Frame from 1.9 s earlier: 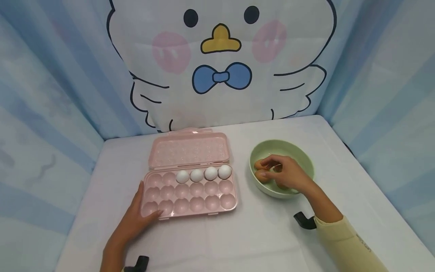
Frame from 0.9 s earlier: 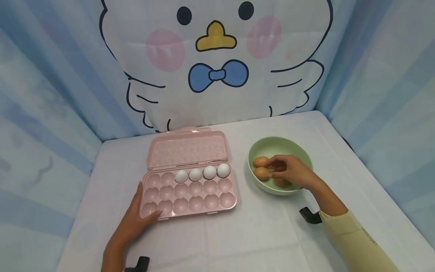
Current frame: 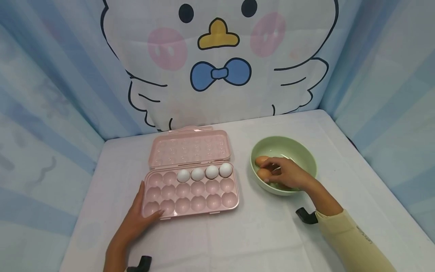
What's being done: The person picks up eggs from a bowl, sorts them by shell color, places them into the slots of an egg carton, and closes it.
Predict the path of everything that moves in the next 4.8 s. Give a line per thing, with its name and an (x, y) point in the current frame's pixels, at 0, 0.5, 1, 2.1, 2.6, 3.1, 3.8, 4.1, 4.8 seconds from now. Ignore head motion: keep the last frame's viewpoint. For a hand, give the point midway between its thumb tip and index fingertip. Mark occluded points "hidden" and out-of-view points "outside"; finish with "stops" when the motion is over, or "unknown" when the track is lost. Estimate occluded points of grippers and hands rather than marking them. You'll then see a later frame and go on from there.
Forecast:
brown egg: (264, 175) (262, 164) (244, 168) (227, 185) stops
right hand: (263, 173) (261, 164) (246, 166) (226, 182) (227, 183) (227, 182) (248, 167) (263, 160) (278, 158)

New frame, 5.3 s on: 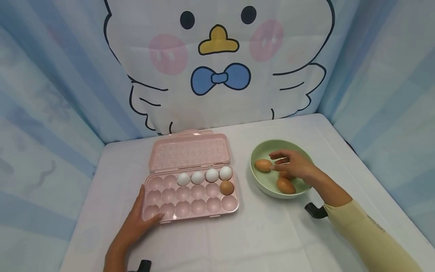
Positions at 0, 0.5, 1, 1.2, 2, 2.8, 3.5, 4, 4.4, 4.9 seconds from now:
brown egg: (263, 165) (261, 165) (260, 170) (260, 169) (253, 162) (222, 174) (214, 185) (213, 187) stops
right hand: (271, 161) (263, 164) (259, 168) (259, 167) (252, 161) (221, 172) (213, 183) stops

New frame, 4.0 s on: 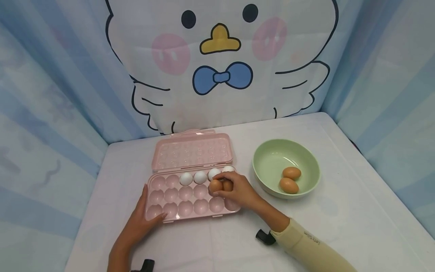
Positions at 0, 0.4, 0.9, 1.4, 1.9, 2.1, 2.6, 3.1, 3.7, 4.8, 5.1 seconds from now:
brown egg: (292, 173) (292, 173) (292, 173) (292, 173) (292, 173) (292, 173) (292, 173) (292, 173) (289, 173) (271, 176) (270, 172)
right hand: (216, 186) (216, 185) (217, 184) (217, 184) (222, 179) (230, 174) (270, 157) (293, 159) (286, 167) (269, 176) (269, 172)

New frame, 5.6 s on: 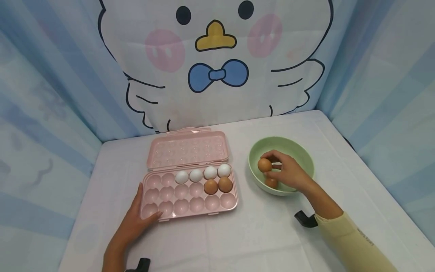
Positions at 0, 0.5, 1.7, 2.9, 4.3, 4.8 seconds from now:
brown egg: (265, 165) (259, 160) (218, 175) (197, 188) stops
right hand: (263, 166) (257, 161) (216, 174) (197, 187) (196, 185) (203, 178)

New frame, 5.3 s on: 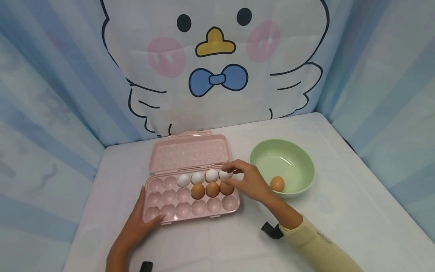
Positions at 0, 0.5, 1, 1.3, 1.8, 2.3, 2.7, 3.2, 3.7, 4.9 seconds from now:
brown egg: (277, 184) (277, 184) (277, 184) (278, 183) (278, 182) (279, 179) (273, 171) (247, 170) (216, 175) (186, 186)
right hand: (225, 174) (263, 169) (278, 171) (273, 180) (274, 181) (275, 178) (269, 170) (245, 169) (214, 174) (184, 184)

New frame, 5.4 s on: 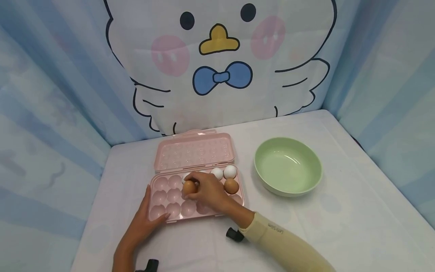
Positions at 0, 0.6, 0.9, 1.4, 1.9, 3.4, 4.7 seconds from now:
right hand: (186, 188) (186, 190) (185, 190) (185, 189) (218, 180) (225, 138) (232, 134)

